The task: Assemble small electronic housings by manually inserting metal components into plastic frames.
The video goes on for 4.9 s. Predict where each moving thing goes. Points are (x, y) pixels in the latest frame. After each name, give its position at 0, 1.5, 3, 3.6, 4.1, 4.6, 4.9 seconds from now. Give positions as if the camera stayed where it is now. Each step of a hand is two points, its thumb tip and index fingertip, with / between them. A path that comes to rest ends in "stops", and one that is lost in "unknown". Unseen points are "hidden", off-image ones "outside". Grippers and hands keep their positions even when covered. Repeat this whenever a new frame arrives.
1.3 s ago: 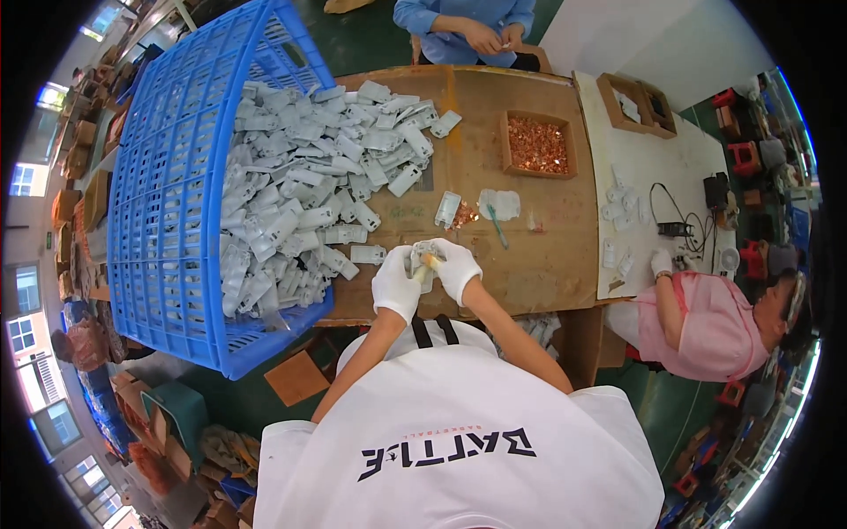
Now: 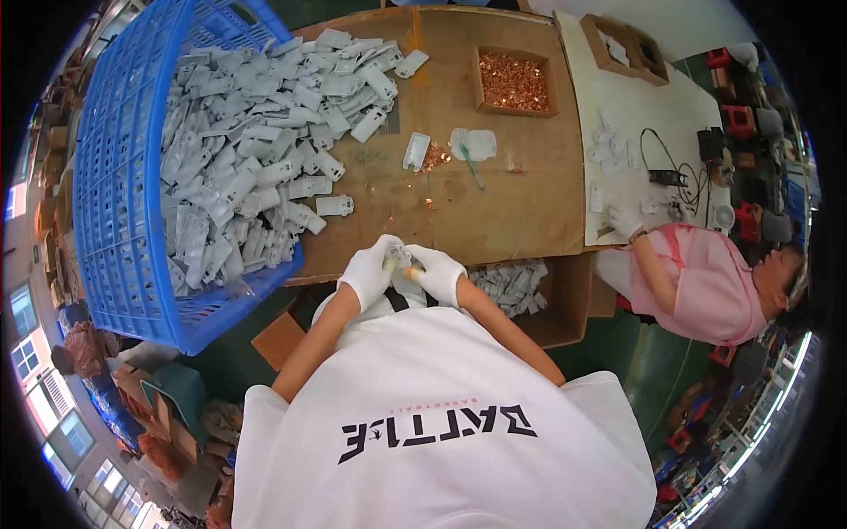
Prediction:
white plastic housing: (401, 263) (417, 241) (426, 219) (584, 163) (588, 156) stops
white plastic housing: (335, 205) (335, 205) (335, 205) (335, 205) (335, 209) (349, 218) (348, 224)
left hand: (394, 261)/(397, 247) (410, 225)/(415, 229) (423, 210)/(427, 214) (319, 238)/(308, 216) (349, 237)/(345, 207) (347, 226)/(348, 216) (344, 227)/(339, 220)
right hand: (406, 272)/(401, 258) (409, 252)/(411, 243) (422, 233)/(424, 219) (567, 167)/(578, 163) (448, 178)/(445, 167) (452, 178)/(453, 176) (452, 184)/(455, 178)

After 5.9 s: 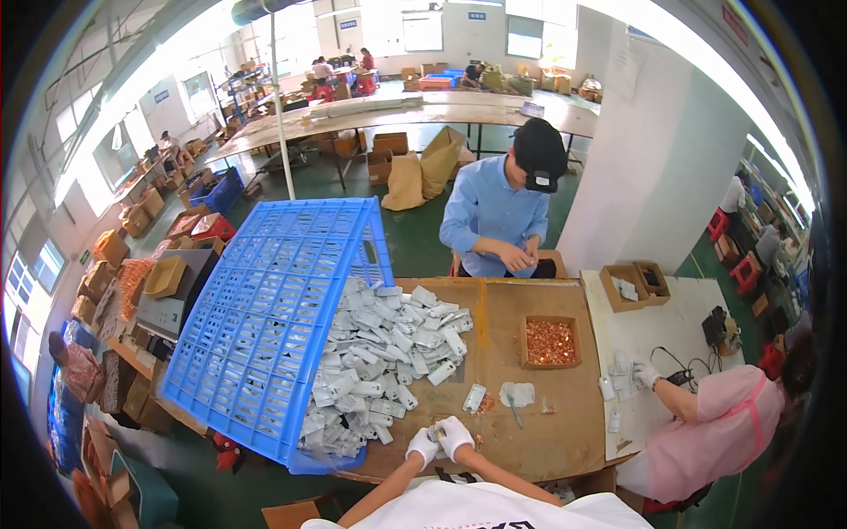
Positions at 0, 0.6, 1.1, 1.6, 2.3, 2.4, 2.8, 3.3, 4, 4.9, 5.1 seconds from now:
white plastic housing: (435, 438) (440, 433) (446, 438) (453, 464) (453, 464) (454, 466) (450, 466) (445, 456) (442, 455) (443, 467) (442, 470)
left hand: (440, 441)/(434, 437) (444, 437)/(434, 436) (446, 443)/(437, 435) (447, 461)/(443, 458) (448, 462)/(445, 458) (447, 462)/(443, 459) (446, 461)/(441, 460) (443, 451)/(448, 447) (442, 449)/(452, 448) (439, 460)/(449, 461) (438, 464)/(447, 465)
right hand: (436, 433)/(435, 430) (441, 434)/(439, 431) (444, 435)/(446, 426) (450, 463)/(455, 459) (452, 467)/(450, 462) (452, 471)/(448, 464) (448, 474)/(450, 466) (451, 463)/(447, 449) (444, 468)/(445, 456) (444, 472)/(443, 467) (445, 474)/(443, 471)

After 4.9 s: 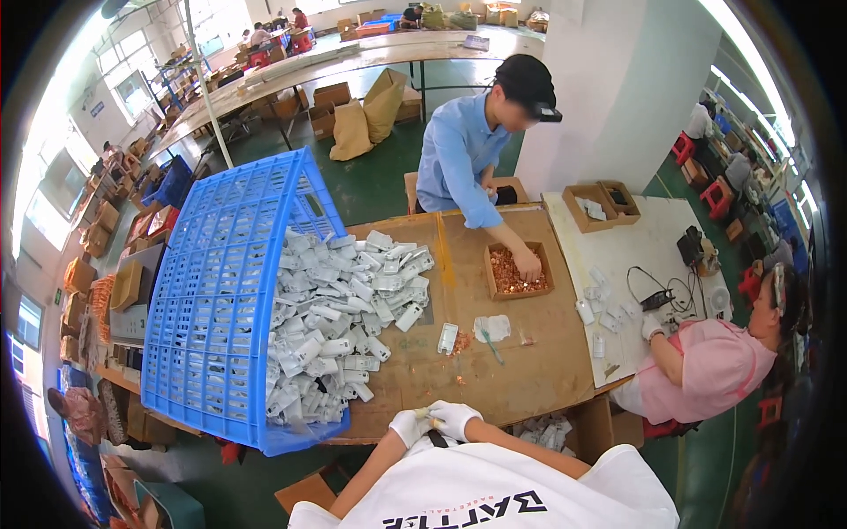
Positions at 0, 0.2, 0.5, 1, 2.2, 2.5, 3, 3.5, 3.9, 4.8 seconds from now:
white plastic housing: (429, 417) (428, 420) (428, 410) (428, 401) (436, 403) (472, 387) (600, 315) hidden hidden hidden
left hand: (425, 409)/(435, 408) (425, 413)/(434, 413) (428, 404)/(437, 403) (426, 392)/(436, 390) (430, 394)/(439, 391) (438, 394)/(441, 390) (368, 466)/(371, 463) (378, 417)/(376, 410) (381, 368)/(384, 346) (403, 357)/(401, 356)
right hand: (431, 422)/(430, 416) (432, 423)/(430, 420) (431, 421)/(433, 415) (432, 413)/(435, 404) (445, 417)/(439, 402) (475, 395)/(477, 389) (588, 324)/(598, 318) (486, 355)/(484, 349) (473, 360)/(468, 351) (486, 358)/(489, 349)

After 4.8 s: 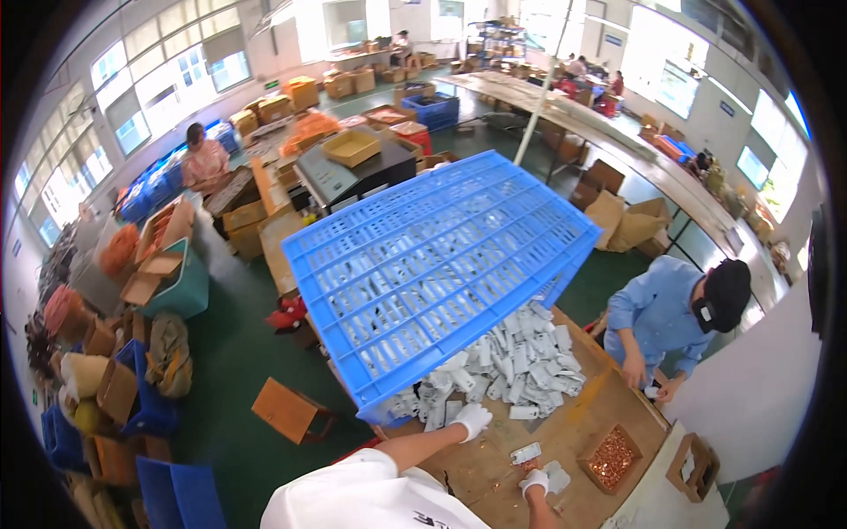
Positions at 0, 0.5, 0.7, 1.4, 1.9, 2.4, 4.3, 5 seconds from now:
white plastic housing: (482, 422) (445, 479) (452, 482) (439, 477) (439, 465) (447, 475) hidden (451, 475)
left hand: (483, 425)/(482, 423) (467, 464)/(470, 480) (470, 464)/(476, 482) (447, 475)/(457, 466) (438, 474)/(451, 457) (446, 479)/(456, 464) (461, 476)/(460, 466) (460, 462)/(459, 466)
right hand: (520, 484)/(528, 480) (526, 477)/(531, 473) (524, 476)/(535, 468) (464, 475)/(467, 472) (449, 468)/(452, 463) (451, 474)/(454, 470) (458, 471)/(463, 465) (449, 474)/(452, 467)

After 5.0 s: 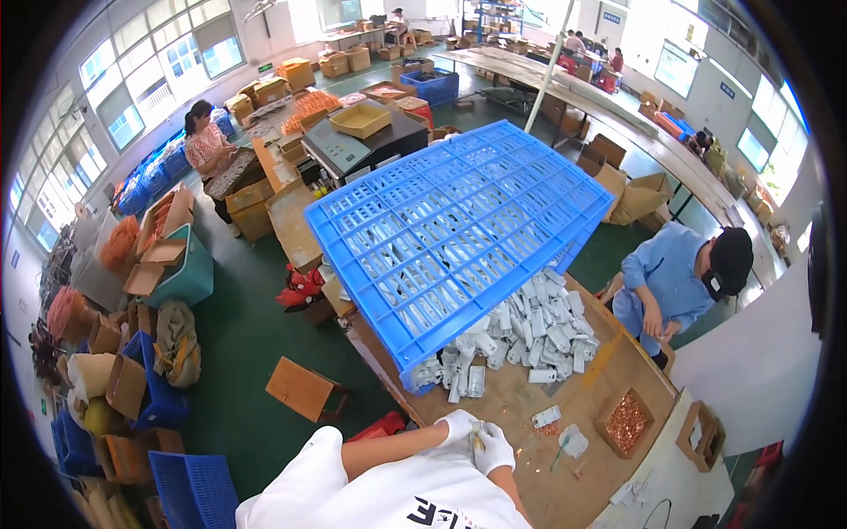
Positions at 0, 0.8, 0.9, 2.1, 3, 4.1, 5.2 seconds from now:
white plastic housing: (476, 442) (473, 445) (474, 445) (469, 464) (485, 480) (594, 509) hidden
left hand: (484, 429)/(483, 433) (476, 432)/(480, 435) (477, 432)/(481, 435) (475, 443)/(479, 450) (494, 470)/(496, 472) (479, 447)/(480, 441) (452, 412)/(459, 408)
right hand: (475, 441)/(477, 433) (467, 447)/(471, 439) (468, 446)/(472, 439) (468, 468)/(471, 459) (490, 481)/(494, 476) (593, 508)/(595, 513) (529, 446)/(532, 439)

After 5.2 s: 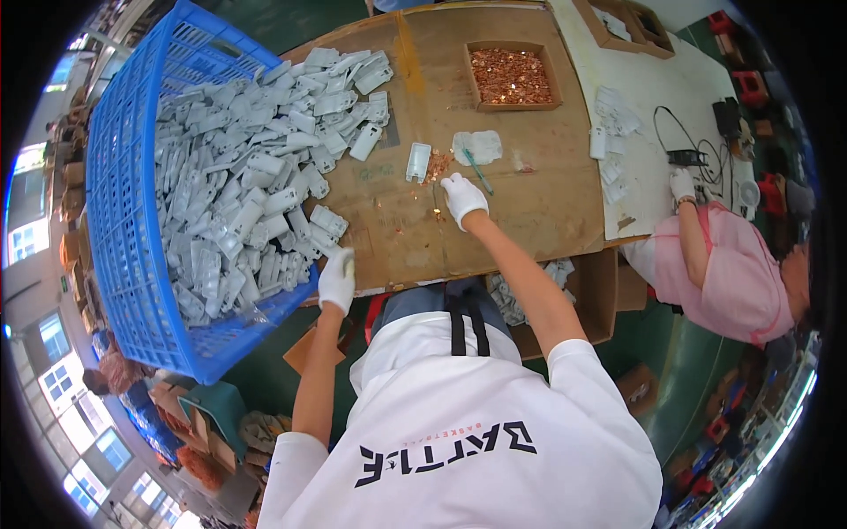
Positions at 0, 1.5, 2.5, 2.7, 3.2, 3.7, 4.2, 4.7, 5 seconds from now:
white plastic housing: (328, 222) (364, 222) (372, 238) (367, 240) (364, 239) (361, 230) stops
left hand: (348, 265)/(349, 254) (354, 219)/(355, 213) (373, 244)/(373, 216) (372, 245)/(369, 218) (370, 245)/(364, 225) (371, 239)/(363, 220) (360, 242)/(346, 219) (355, 239)/(354, 223) (369, 236)/(366, 224)
right hand: (451, 195)/(445, 186) (443, 201)/(446, 194) (378, 235)/(380, 225) (375, 239)/(373, 226) (374, 237)/(369, 223) (369, 233)/(362, 222) (360, 229)/(365, 223) (358, 233)/(367, 218) (362, 232)/(359, 216)

